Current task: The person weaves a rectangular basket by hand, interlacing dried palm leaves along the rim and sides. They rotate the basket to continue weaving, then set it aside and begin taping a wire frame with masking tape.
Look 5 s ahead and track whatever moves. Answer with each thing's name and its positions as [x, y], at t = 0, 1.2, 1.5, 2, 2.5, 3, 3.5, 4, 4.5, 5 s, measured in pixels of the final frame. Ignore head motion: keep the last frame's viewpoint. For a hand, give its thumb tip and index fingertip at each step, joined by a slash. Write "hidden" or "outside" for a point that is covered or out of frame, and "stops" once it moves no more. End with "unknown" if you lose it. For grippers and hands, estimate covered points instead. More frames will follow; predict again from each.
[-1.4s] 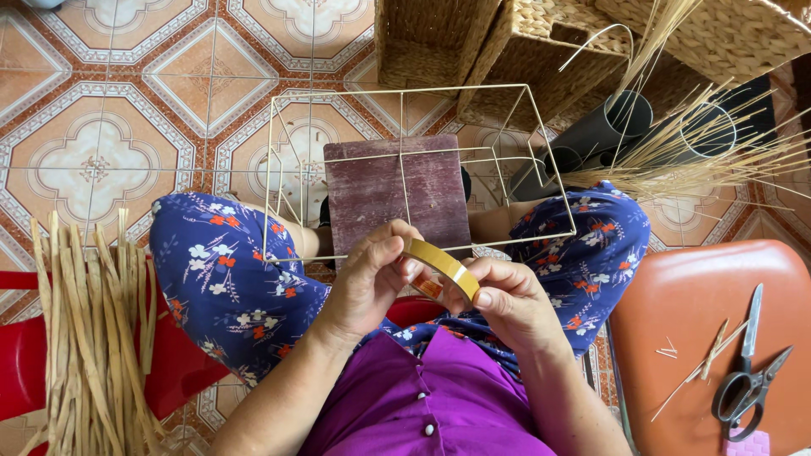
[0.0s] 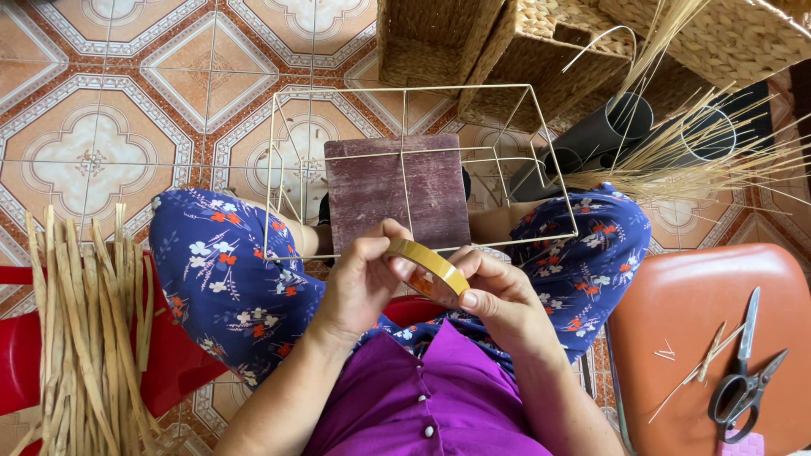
roll of yellow tape: [428, 271] [432, 299] [435, 291] [432, 280] [437, 286] [425, 267] [415, 253] [449, 247] stops
left hand: [384, 238]/[405, 244] [412, 273]/[412, 300] [424, 261]/[416, 292] [397, 246]/[399, 280] [419, 256]/[436, 288] [375, 220]/[390, 265] [360, 211]/[386, 243] [449, 297]/[437, 266] [452, 299]/[442, 281] [444, 299]/[444, 278]
right hand: [466, 298]/[451, 291] [488, 298]/[473, 305] [481, 274]/[471, 286] [485, 283]/[467, 293] [489, 267]/[472, 290] [479, 278]/[459, 283] [444, 294]/[436, 278] [496, 254]/[475, 250] [458, 289]/[450, 263] [456, 296]/[447, 264]

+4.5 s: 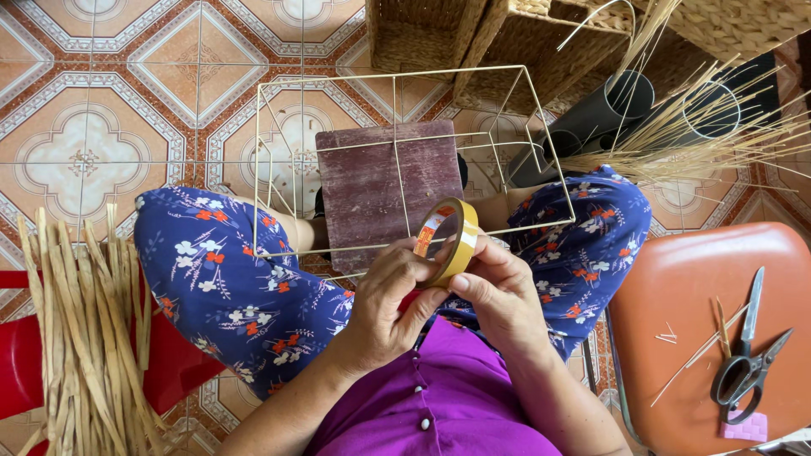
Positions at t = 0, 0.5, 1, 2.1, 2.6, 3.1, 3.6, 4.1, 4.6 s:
roll of yellow tape: [445, 242] [442, 242] [442, 252] [435, 270] [439, 275] [442, 272] [444, 272] [476, 297] [443, 295]
left hand: [449, 291]/[439, 273] [441, 291]/[441, 270] [439, 292]/[448, 266] [454, 315]/[458, 298] [442, 316]/[460, 283] [419, 299]/[436, 284] [453, 309]/[433, 302] [437, 338]/[457, 320] [457, 309]/[432, 311]
right hand: [456, 281]/[447, 255] [453, 288]/[444, 256] [482, 242]/[478, 232] [461, 310]/[458, 263] [473, 305]/[467, 274] [492, 272]/[469, 266] [469, 300]/[472, 273] [538, 287]/[508, 285] [481, 295]/[474, 297]

